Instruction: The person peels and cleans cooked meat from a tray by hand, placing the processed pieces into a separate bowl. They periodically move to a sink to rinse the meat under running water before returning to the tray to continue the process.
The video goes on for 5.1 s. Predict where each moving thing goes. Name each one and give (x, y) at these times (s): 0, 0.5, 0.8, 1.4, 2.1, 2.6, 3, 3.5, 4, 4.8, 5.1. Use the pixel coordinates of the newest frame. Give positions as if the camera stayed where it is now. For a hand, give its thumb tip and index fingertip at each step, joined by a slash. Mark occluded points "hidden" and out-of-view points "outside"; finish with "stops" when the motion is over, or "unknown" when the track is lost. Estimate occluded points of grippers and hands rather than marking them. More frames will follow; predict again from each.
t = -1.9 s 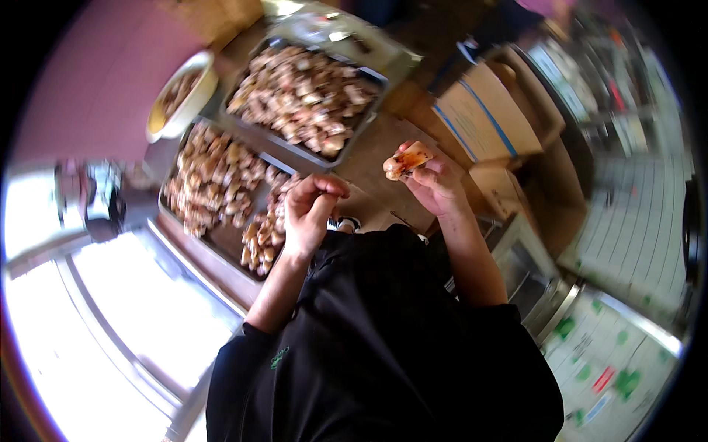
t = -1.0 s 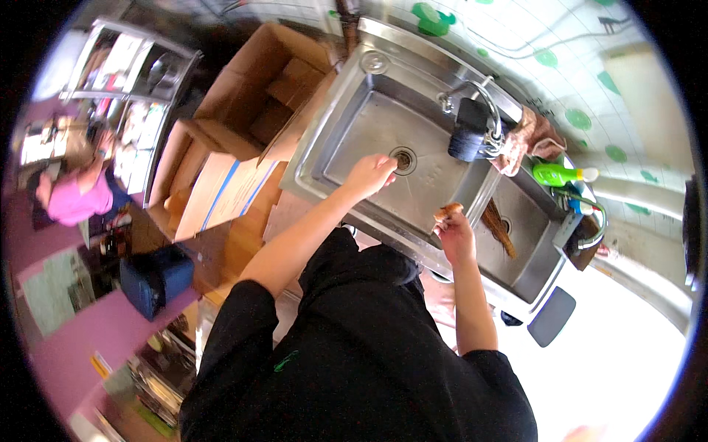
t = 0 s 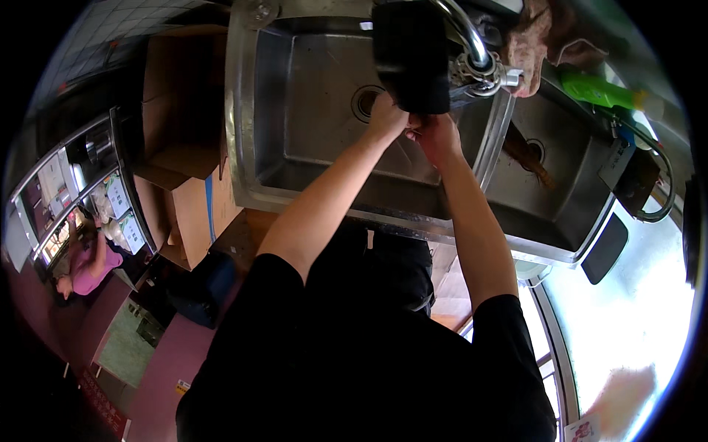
browned cooked meat piece: (414, 128) (425, 117) (431, 111) (430, 116) (429, 122) hidden hidden hidden hidden hidden hidden
left hand: (412, 87)/(411, 87) (426, 99)/(431, 101) (420, 100)/(426, 103) (424, 118)/(423, 100) (430, 110)/(430, 108) (423, 108)/(422, 98) (433, 126)/(429, 130) (441, 101)/(432, 98) (444, 115)/(439, 95) (440, 92)/(440, 94) (446, 98)/(438, 94)
right hand: (435, 105)/(418, 106) (439, 96)/(425, 107) (427, 105)/(425, 99) (425, 118)/(435, 121) (436, 113)/(434, 110) (431, 105)/(419, 98) (437, 115)/(424, 117) (440, 112)/(430, 107) (447, 107)/(435, 106) (445, 103)/(438, 99) (446, 101)/(441, 96)

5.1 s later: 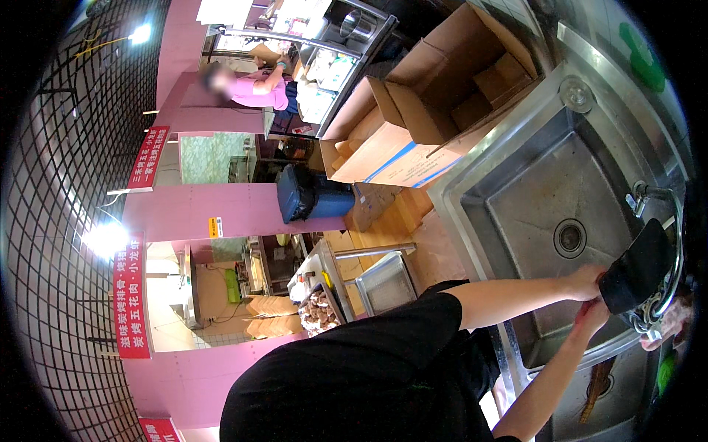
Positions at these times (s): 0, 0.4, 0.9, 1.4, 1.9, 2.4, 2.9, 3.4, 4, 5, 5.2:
left hand: (611, 289)/(609, 278) (600, 292)/(596, 286) (597, 287)/(601, 285) (585, 293)/(589, 292) (588, 280)/(593, 284) (590, 283)/(596, 284) (593, 285)/(599, 284) (591, 284)/(598, 284) (591, 281)/(599, 279) (586, 277)/(592, 279) (583, 280)/(575, 279)
right hand: (606, 287)/(607, 280) (608, 294)/(605, 285) (598, 285)/(603, 277) (592, 285)/(591, 279) (598, 297)/(602, 279) (596, 286)/(600, 271) (591, 290)/(603, 273) (591, 288)/(602, 273) (598, 287)/(602, 271) (592, 282)/(595, 271) (595, 279)/(595, 272)

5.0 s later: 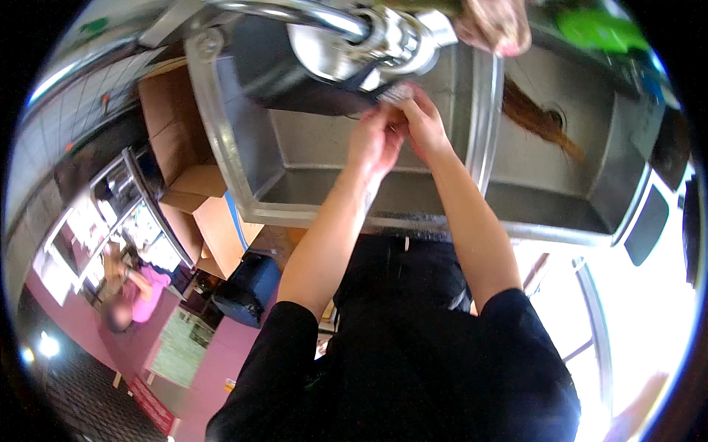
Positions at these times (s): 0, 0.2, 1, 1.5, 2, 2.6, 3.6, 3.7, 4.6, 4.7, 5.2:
browned cooked meat piece: (395, 110) hidden hidden hidden (392, 121) (372, 107) (251, 186) (237, 208) (320, 350) (343, 358) (330, 351)
left hand: (385, 107)/(394, 98) (392, 109)/(389, 118) (432, 82)/(414, 68) (346, 54)/(345, 46) (345, 38)/(315, 2) (336, 139)/(336, 128) (264, 209)/(224, 194) (253, 231)/(207, 225) (317, 353)/(316, 345) (337, 360)/(340, 353) (328, 351)/(326, 350)
right hand: (399, 100)/(393, 88) (403, 92)/(399, 88) (420, 59)/(417, 66) (447, 77)/(443, 78) (393, 101)/(390, 110) (366, 120)/(377, 105) (253, 171)/(257, 148) (233, 185)/(234, 165) (421, 53)/(422, 39) (372, 63)/(375, 50) (240, 290)/(232, 281)

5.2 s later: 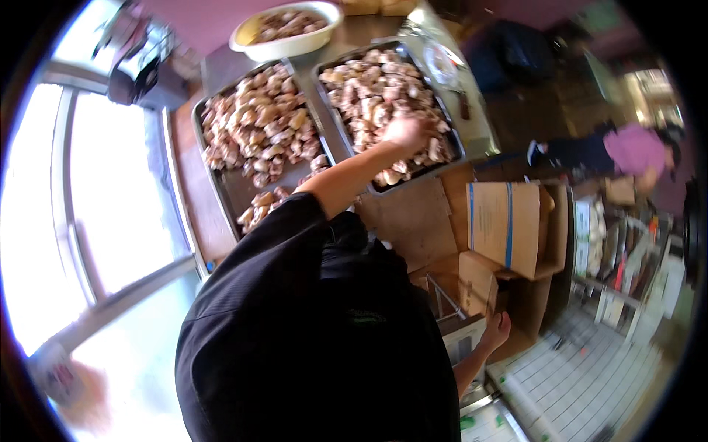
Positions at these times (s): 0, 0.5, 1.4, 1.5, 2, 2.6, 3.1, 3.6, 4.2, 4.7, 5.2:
pale cooked meat piece: hidden hidden (258, 168) (257, 168) (267, 183) (261, 168) (253, 173) (337, 134) (403, 75) hidden hidden
left hand: (428, 134)/(431, 127) (376, 149)/(382, 135) (272, 180)/(271, 178) (270, 178)/(270, 176) (276, 187)/(270, 179) (258, 178)/(261, 164) (253, 182)/(254, 170) (277, 183)/(277, 177) (273, 162)/(268, 172) (275, 164)/(273, 170) (260, 170)/(261, 165)
right hand: (501, 314)/(505, 312) (452, 162)/(450, 161) (298, 175)/(298, 174) (297, 176)/(298, 175) (268, 179)/(268, 174) (259, 160)/(263, 161) (261, 174)/(245, 163) (335, 138)/(342, 131) (396, 74)/(400, 69) (335, 137)/(331, 130) (265, 161)/(266, 157)

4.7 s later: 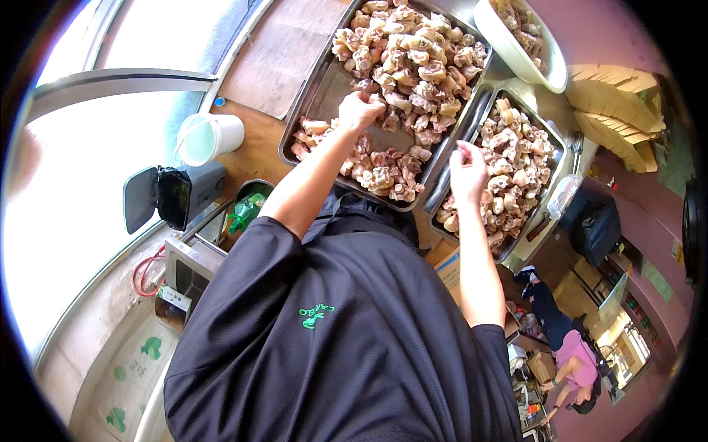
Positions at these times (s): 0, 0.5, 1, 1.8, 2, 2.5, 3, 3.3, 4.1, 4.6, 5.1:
pale cooked meat piece with skin: (375, 104) (394, 120) (388, 126) (384, 139) (389, 145) (386, 146) (390, 148) (391, 149) (390, 148) (386, 148) (350, 179)
left hand: (382, 105)/(372, 106) (386, 123)/(387, 113) (373, 125)/(379, 114) (364, 132)/(366, 124) (362, 129)/(363, 122) (368, 136)/(372, 125) (367, 131)/(373, 127) (374, 138)/(378, 130) (373, 136)/(373, 132) (365, 135)/(372, 132) (325, 161)/(335, 155)
right hand: (456, 154)/(459, 146) (399, 121)/(397, 111) (383, 139)/(391, 112) (376, 156)/(384, 126) (385, 161)/(393, 129) (383, 162)/(391, 131) (387, 165)/(394, 132) (386, 165)/(394, 132) (385, 166)/(395, 131) (383, 166)/(392, 129) (352, 203)/(357, 151)

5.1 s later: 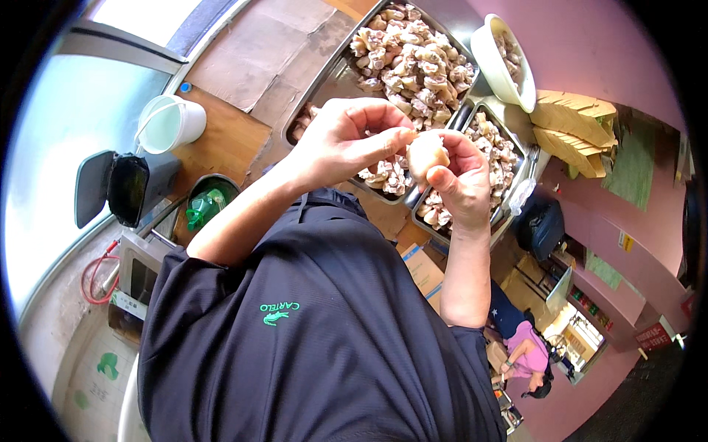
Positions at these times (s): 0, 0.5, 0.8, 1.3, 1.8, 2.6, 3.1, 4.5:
pale cooked meat piece with skin: (427, 156) (412, 224) (405, 217) (364, 132) (470, 112) hidden hidden hidden
small scrap of meat skin: hidden hidden hidden (344, 99) (360, 80) (258, 308) hidden hidden
left hand: (409, 137)/(409, 135) (395, 213)/(395, 205) (385, 205)/(390, 191) (343, 101)/(341, 104) (359, 74)/(358, 83) (262, 304)/(263, 299) (268, 372)/(266, 372) (251, 340)/(252, 342)
right hand: (437, 175)/(428, 134) (419, 250)/(413, 203) (404, 239)/(405, 196) (362, 148)/(370, 111) (478, 113)/(472, 105) (444, 79)/(437, 73) (316, 147)/(308, 139) (392, 194)/(389, 188)

